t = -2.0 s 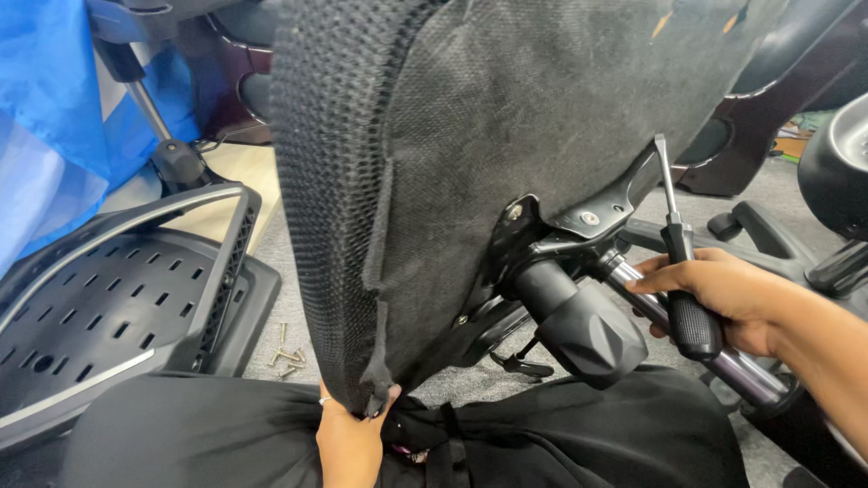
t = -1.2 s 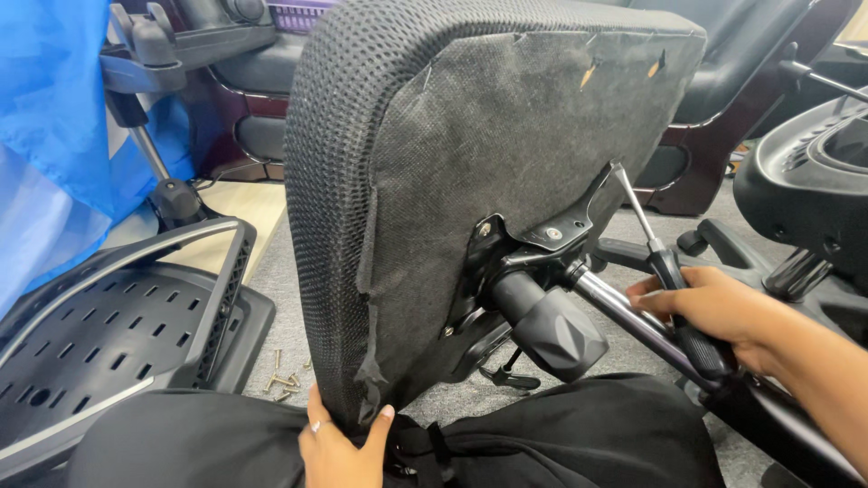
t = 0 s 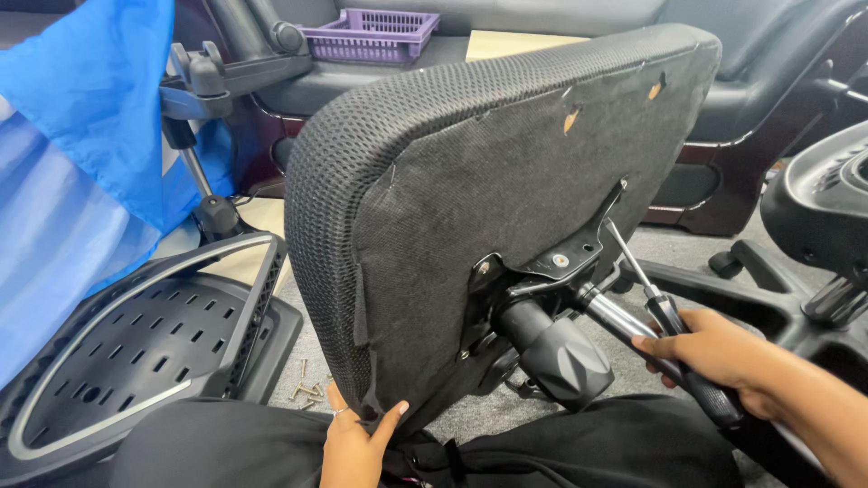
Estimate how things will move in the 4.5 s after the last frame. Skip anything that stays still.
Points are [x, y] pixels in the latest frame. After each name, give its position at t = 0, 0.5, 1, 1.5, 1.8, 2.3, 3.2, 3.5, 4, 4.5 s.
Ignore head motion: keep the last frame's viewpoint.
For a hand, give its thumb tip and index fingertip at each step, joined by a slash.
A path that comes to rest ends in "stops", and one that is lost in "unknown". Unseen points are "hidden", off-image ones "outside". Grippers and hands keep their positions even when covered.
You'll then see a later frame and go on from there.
black-handled flathead screwdriver: [663, 312] [700, 261] [526, 313] [396, 356] [380, 386] [403, 393] [458, 320] [552, 234] [724, 144] [688, 137]
black mesh office chair seat with base: [481, 244] [496, 248] [495, 258] stops
black loop armrest with lattice bracket: [156, 339] [156, 339] [156, 339] [156, 339] [162, 331] [157, 318] [205, 146] [297, 105] [457, 60] [531, 46]
left hand: [403, 409]/[367, 420] [384, 428]/[340, 372] [248, 415]/[243, 412] [166, 394]/[143, 376] [179, 401]/[166, 381] [164, 334]/[150, 365] [61, 227]/[123, 261] [78, 202]/[129, 204] [276, 17]/[297, 87] outside/[404, 18]
right hand: [634, 346]/[654, 352] [652, 290]/[655, 300] [481, 358]/[502, 365] [378, 401]/[400, 400] [372, 427]/[401, 424] [399, 437]/[417, 430] [433, 372]/[449, 371] [493, 294]/[491, 299] [612, 216]/[710, 51] [594, 198]/[672, 107]

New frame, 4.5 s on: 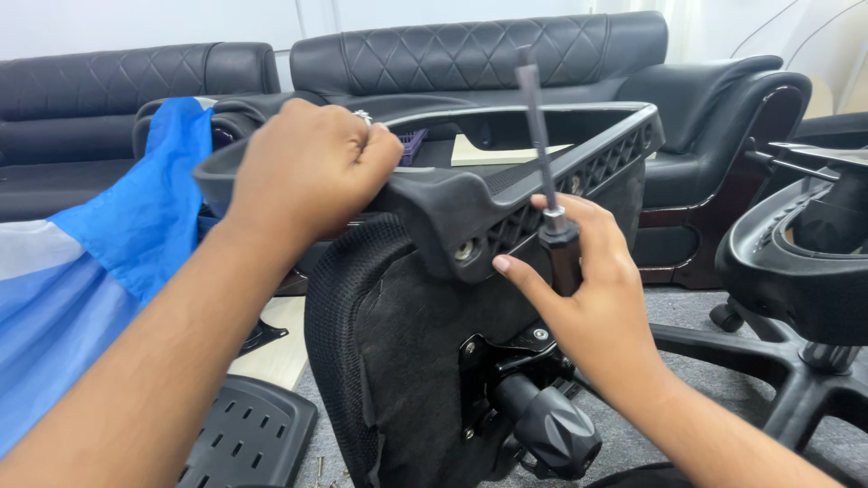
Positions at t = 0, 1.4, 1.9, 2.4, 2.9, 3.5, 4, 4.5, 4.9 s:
black-handled flathead screwdriver: [555, 217] [569, 223] [572, 232] [583, 219] [592, 188] [552, 186] [555, 194] [564, 193] [559, 202]
black loop armrest with lattice bracket: [454, 163] [492, 152] [487, 160] [506, 179] [520, 170] [484, 165] [476, 155] [485, 161] [485, 176]
left hand: [385, 136]/[362, 164] [519, 174]/[495, 179] [523, 176]/[508, 174] [522, 155]/[500, 177] [517, 140]/[497, 150] [533, 187]/[526, 170] [511, 201]/[514, 151] [284, 373]/[286, 365] [309, 440]/[308, 437]
right hand: [502, 264]/[543, 198] [537, 260]/[567, 200] [537, 266]/[567, 201] [560, 252]/[574, 187] [569, 220]/[583, 179] [526, 221]/[540, 177] [524, 222]/[552, 171] [529, 215]/[563, 169] [529, 218]/[561, 179]

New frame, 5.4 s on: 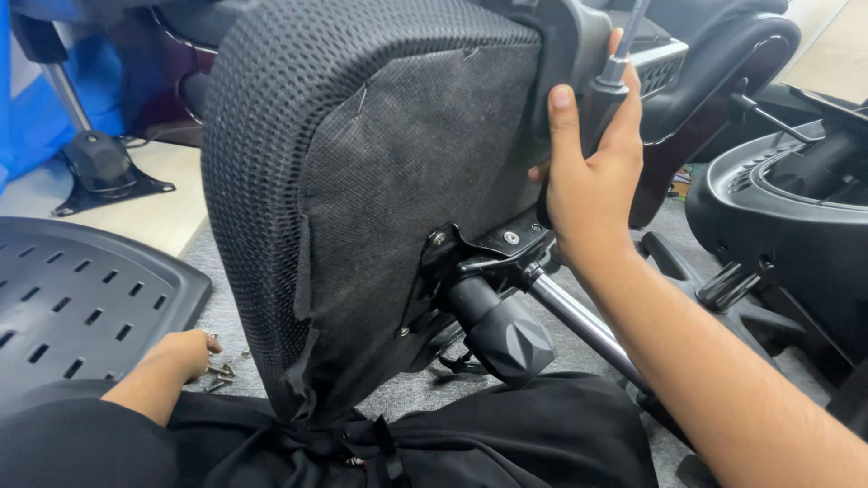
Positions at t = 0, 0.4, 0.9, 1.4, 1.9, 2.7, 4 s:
black-handled flathead screwdriver: [612, 76] [616, 73] [645, 71] [721, 63] [722, 51] [721, 57] [732, 29]
black loop armrest with lattice bracket: [570, 27] [580, 46] [603, 13] outside [592, 5] [603, 5] [643, 14]
silver screw: hidden hidden hidden [499, 281] hidden hidden [659, 55]
left hand: [194, 371]/[222, 350] [195, 361]/[199, 360] [220, 362]/[208, 366] [494, 319]/[467, 312] [743, 147]/[716, 142] [714, 112]/[678, 136] [594, 131]/outside
right hand: [558, 95]/[622, 33] [564, 95]/[623, 42] [584, 93]/[653, 25] [626, 110]/[684, 33] [643, 138]/[678, 35] [652, 124]/[675, 28] [673, 71]/[662, 59]

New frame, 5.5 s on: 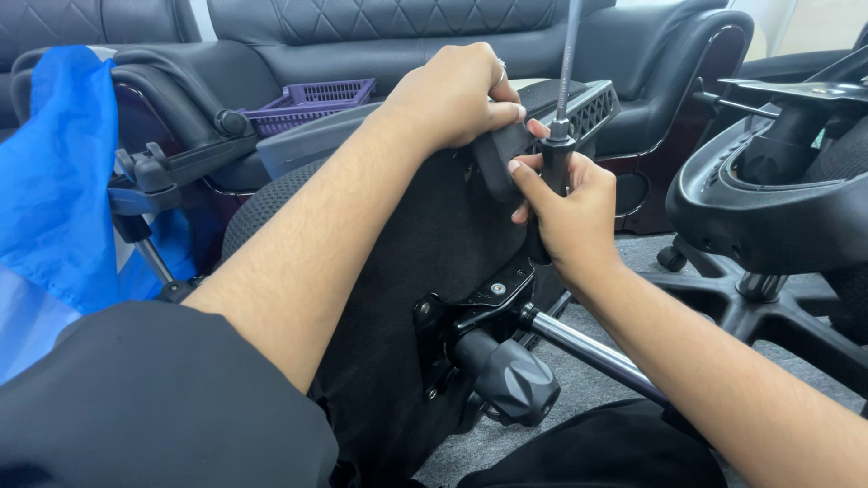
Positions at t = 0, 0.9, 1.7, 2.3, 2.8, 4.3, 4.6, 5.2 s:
black-handled flathead screwdriver: [559, 134] [558, 142] [570, 137] [556, 143] [550, 143] [550, 143] [549, 146] [611, 242]
black loop armrest with lattice bracket: [454, 129] [435, 117] [411, 95] [408, 100] [407, 101] [430, 116] stops
left hand: [512, 116]/[510, 108] [315, 51]/[293, 98] [292, 56]/[287, 70] [286, 82]/[272, 91] [282, 77]/[272, 88] [497, 183]/[458, 82] [491, 193]/[460, 89] [495, 201]/[459, 88]
right hand: [513, 170]/[516, 163] [513, 175]/[525, 139] [522, 169]/[539, 131] [508, 172]/[526, 136] [503, 178]/[518, 141] [499, 171]/[517, 128] [505, 177]/[518, 135] [609, 267]/[628, 276]

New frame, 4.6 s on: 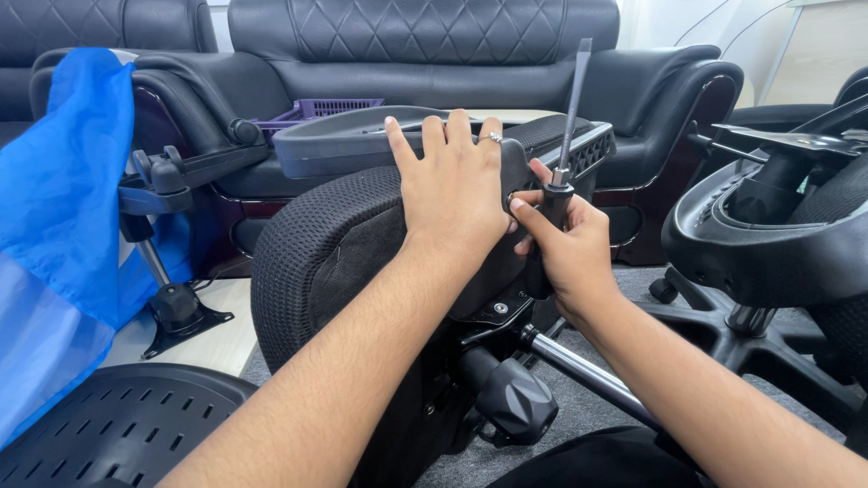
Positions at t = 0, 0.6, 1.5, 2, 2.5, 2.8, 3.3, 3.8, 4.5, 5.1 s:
black-handled flathead screwdriver: [559, 182] [611, 275] [618, 258] [631, 232] [621, 252] [624, 252] [583, 198] [575, 172] [575, 166] [588, 200]
black loop armrest with lattice bracket: [448, 138] [449, 142] [454, 144] [460, 147] [449, 128] [454, 141] [452, 136] [451, 148] [464, 162] [487, 143]
silver screw: hidden [509, 200] [509, 203] [514, 203] [512, 206] [510, 203] [509, 205] [514, 202] [511, 196] [526, 168]
left hand: [503, 221]/[480, 124] [506, 229]/[480, 124] [506, 232]/[480, 128] [520, 231]/[479, 133] [512, 223]/[494, 129] [517, 224]/[483, 128] [510, 227]/[489, 135] [506, 222]/[479, 133] [480, 221]/[474, 139] [497, 155]/[491, 123]
right hand: [516, 208]/[530, 169] [610, 298]/[626, 308] [620, 283]/[626, 268] [628, 240]/[653, 257] [620, 276]/[630, 267] [617, 281]/[633, 254] [552, 229]/[565, 223] [519, 209]/[548, 185] [520, 199]/[551, 179] [546, 175]/[537, 191]

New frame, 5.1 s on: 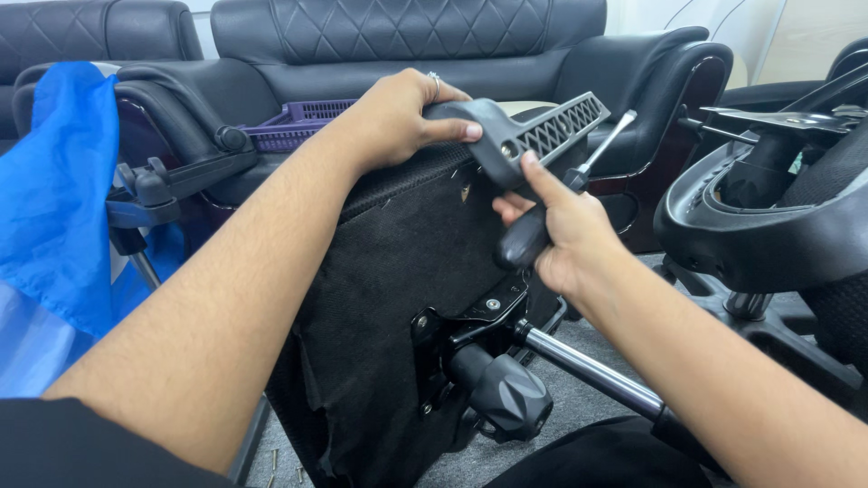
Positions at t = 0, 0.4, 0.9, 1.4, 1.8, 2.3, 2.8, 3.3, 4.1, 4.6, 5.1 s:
black-handled flathead screwdriver: [574, 182] [561, 189] [552, 209] [541, 215] [542, 205] [539, 215] [538, 211] [538, 208] [540, 202] [547, 195] [546, 198]
black loop armrest with lattice bracket: [468, 129] [464, 134] [445, 138] [438, 133] [444, 140] [431, 126] [423, 97] [423, 111] [432, 131] [434, 137] [431, 130]
silver screw: [509, 152] hidden hidden hidden hidden hidden [485, 169] [478, 177] hidden hidden hidden
left hand: [478, 140]/[472, 108] [486, 152]/[480, 108] [499, 164]/[492, 115] [489, 172]/[492, 121] [329, 57]/[271, 97] [301, 87]/[298, 101] [313, 41]/[287, 68] [287, 78]/[286, 91] [282, 75]/[299, 107] [498, 192]/[448, 124] [493, 204]/[459, 110]
right hand: [529, 158]/[522, 175] [522, 156]/[515, 169] [526, 172]/[514, 183] [515, 178]/[504, 186] [515, 171]/[507, 177] [511, 182]/[494, 190] [516, 173]/[499, 182] [510, 179]/[496, 191] [503, 178]/[494, 192] [502, 179]/[496, 185] [506, 184]/[500, 193]

